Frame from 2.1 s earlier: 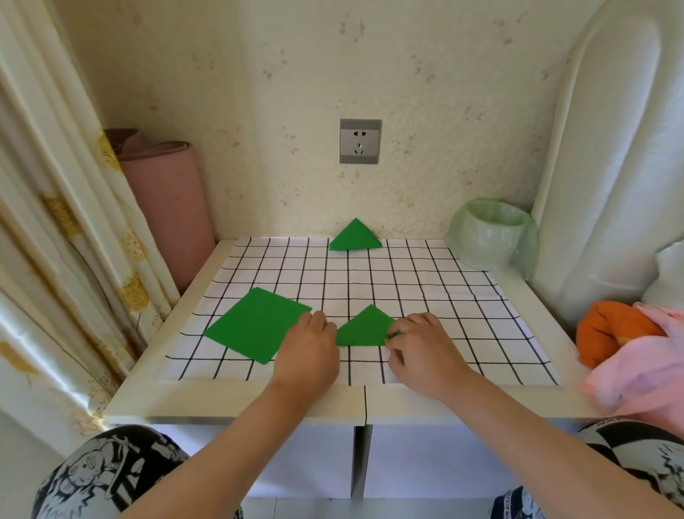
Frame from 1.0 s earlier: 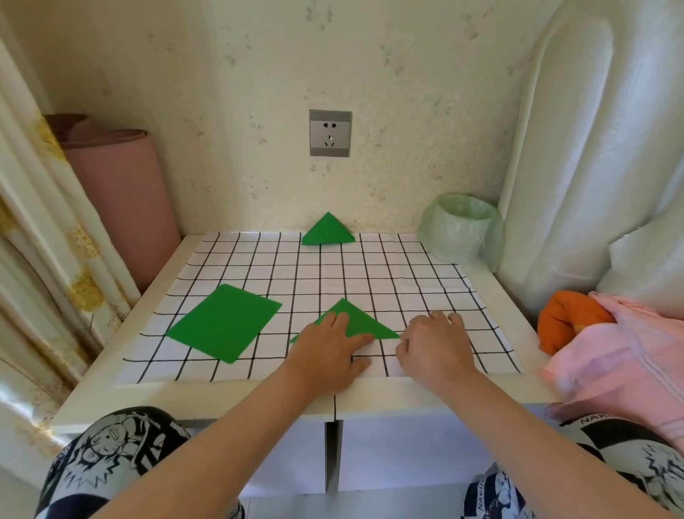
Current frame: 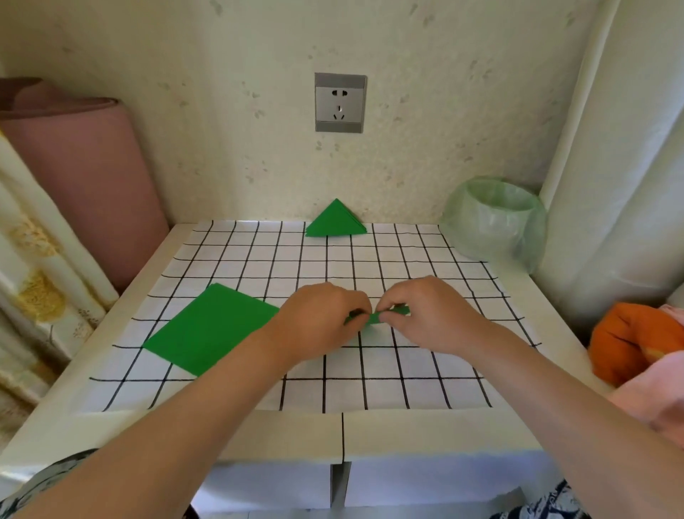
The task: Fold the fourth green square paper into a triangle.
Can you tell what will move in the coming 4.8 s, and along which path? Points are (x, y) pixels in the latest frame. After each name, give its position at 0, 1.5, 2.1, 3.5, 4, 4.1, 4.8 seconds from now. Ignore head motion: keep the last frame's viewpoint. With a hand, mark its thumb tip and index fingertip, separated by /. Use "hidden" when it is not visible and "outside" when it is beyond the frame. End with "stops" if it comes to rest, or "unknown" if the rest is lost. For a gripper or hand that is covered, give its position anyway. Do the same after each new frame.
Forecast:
green square paper: (372, 318) (337, 304) (346, 295) (343, 272) (349, 287) (351, 288) (367, 324)
left hand: (366, 310)/(370, 311) (331, 277)/(335, 285) (304, 277)/(310, 291) (343, 290)/(352, 271) (336, 271)/(336, 259) (337, 274)/(337, 259) (330, 319)/(341, 302)
right hand: (379, 314)/(374, 315) (355, 280)/(355, 290) (369, 268)/(367, 277) (363, 272)/(360, 278) (364, 272)/(361, 260) (367, 273)/(361, 270) (370, 305)/(368, 308)

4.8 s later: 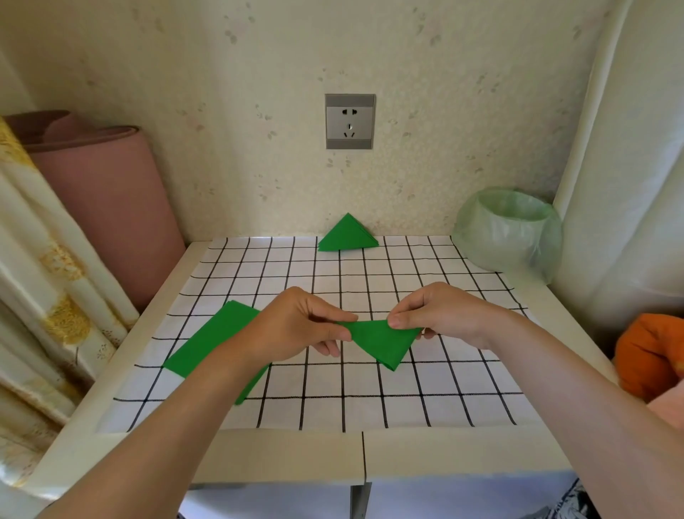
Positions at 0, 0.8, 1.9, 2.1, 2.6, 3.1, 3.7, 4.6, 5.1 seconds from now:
green square paper: (385, 340) (378, 357) (391, 353) (396, 351) (401, 348) (405, 346) (387, 354) (374, 349) (375, 351)
left hand: (347, 336)/(358, 319) (348, 345)/(357, 340) (398, 366)/(385, 353) (396, 369)/(394, 360) (399, 364)/(414, 342) (404, 366)/(418, 342) (390, 393)/(401, 380) (377, 354)/(379, 352) (369, 317)/(373, 323)
right hand: (387, 321)/(385, 324) (378, 339)/(382, 341) (412, 370)/(398, 374) (421, 378)/(397, 377) (442, 347)/(413, 329) (443, 363)/(415, 353) (427, 349)/(416, 352) (386, 339)/(390, 344) (382, 315)/(378, 324)

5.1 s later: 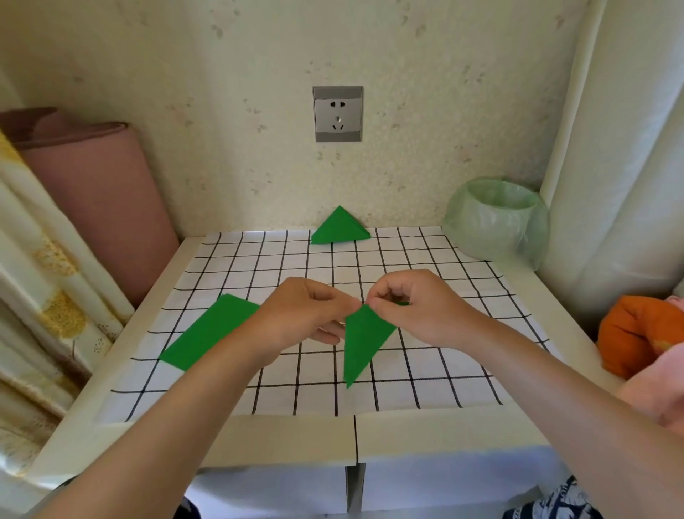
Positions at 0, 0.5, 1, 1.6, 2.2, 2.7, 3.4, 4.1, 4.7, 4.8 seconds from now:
green square paper: (364, 337) (354, 342) (326, 316) (337, 329) (345, 303) (354, 322) (364, 291) (340, 237) (339, 230) (339, 228)
left hand: (358, 304)/(362, 310) (352, 312)/(351, 317) (316, 290)/(316, 296) (332, 302)/(337, 308) (337, 276)/(344, 279) (343, 297)/(355, 304) (336, 280)/(344, 274) (314, 246)/(316, 242) (312, 241)/(313, 239) (311, 238)/(311, 238)
right hand: (371, 302)/(367, 311) (359, 312)/(358, 319) (386, 283)/(382, 289) (354, 303)/(353, 312) (365, 285)/(360, 292) (357, 286)/(355, 294) (370, 258)/(363, 263) (361, 236)/(359, 234) stops

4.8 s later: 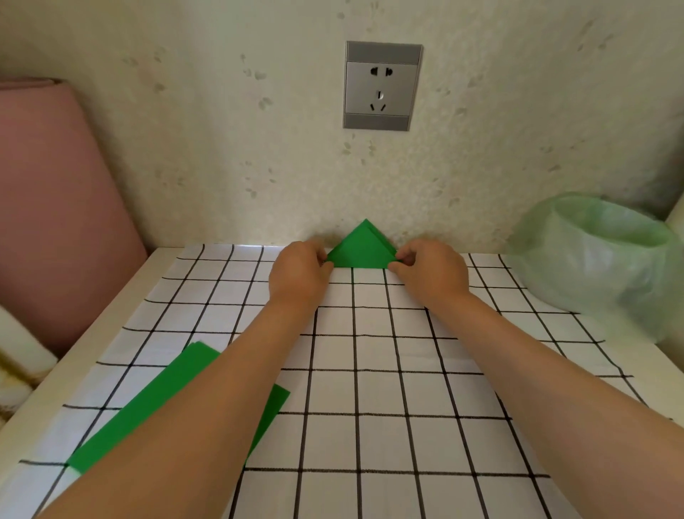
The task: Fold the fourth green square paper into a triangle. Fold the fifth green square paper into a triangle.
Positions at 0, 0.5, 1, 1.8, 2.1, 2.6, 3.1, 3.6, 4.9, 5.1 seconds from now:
green square paper: (158, 398) (158, 398) (158, 398) (206, 424) (199, 423) (234, 425) (385, 415) (443, 441) (413, 399) (414, 403)
left hand: (325, 261)/(324, 260) (327, 268)/(316, 249) (252, 358)/(264, 329) (183, 493)/(198, 397) (177, 464)/(191, 401) (212, 518)/(231, 406) (378, 464)/(384, 464) (458, 510)/(415, 510) (401, 375)/(425, 356) (405, 373)/(419, 363)
right hand: (391, 261)/(395, 257) (389, 265)/(401, 250) (267, 378)/(256, 355) (217, 467)/(205, 400) (230, 449)/(206, 420) (268, 416)/(263, 421) (463, 455)/(411, 447) (414, 393)/(409, 353) (430, 373)/(409, 367) (425, 372)/(406, 379)

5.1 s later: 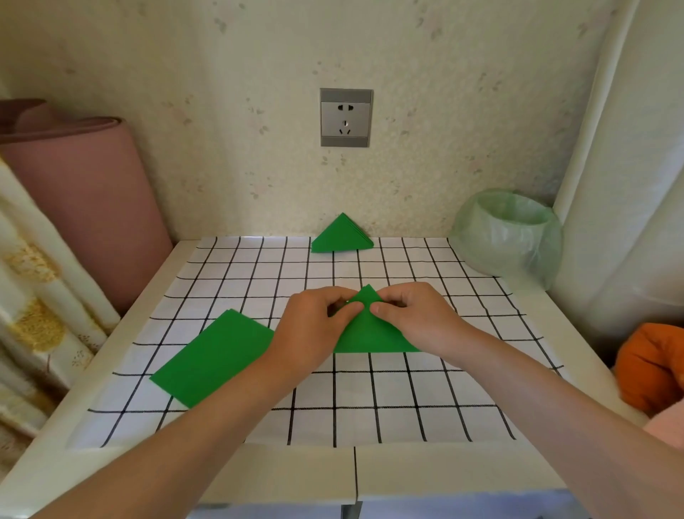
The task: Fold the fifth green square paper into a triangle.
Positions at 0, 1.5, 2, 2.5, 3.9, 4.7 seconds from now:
green square paper: (370, 329) (372, 360) (364, 365) (373, 365) (361, 361) (367, 367)
left hand: (360, 302)/(368, 297) (354, 337)/(358, 344) (362, 336)/(364, 329) (366, 348)/(369, 334) (369, 417)/(371, 405) (349, 406)/(345, 403)
right hand: (373, 303)/(362, 309) (375, 331)/(372, 344) (366, 330)/(369, 333) (370, 333)/(358, 336) (373, 338)/(362, 338) (394, 402)/(395, 406)

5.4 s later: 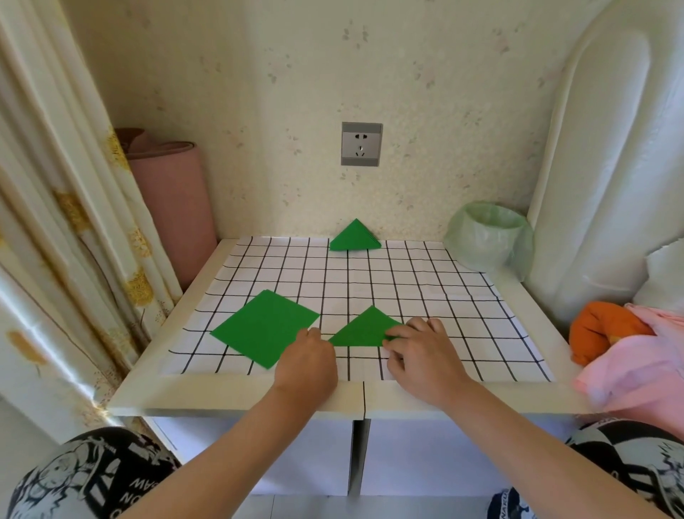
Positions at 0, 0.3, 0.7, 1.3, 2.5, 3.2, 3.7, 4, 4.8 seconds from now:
green square paper: (369, 331) (375, 327) (374, 324) (385, 329) (382, 301) (374, 304) (345, 281) (362, 289) (367, 285)
left hand: (316, 350)/(321, 351) (357, 344)/(361, 332) (380, 358)/(376, 353) (401, 359)/(402, 335) (378, 284)/(380, 285) (374, 279)/(376, 282) (335, 260)/(337, 265) (353, 269)/(355, 274) (322, 274)/(325, 281)
right hand: (394, 351)/(388, 355) (391, 349)/(389, 356) (390, 355)/(388, 356) (437, 345)/(436, 352) (389, 290)/(385, 294) (382, 284)/(384, 288) (411, 269)/(410, 273) (381, 274)/(377, 274) (394, 262)/(389, 268)

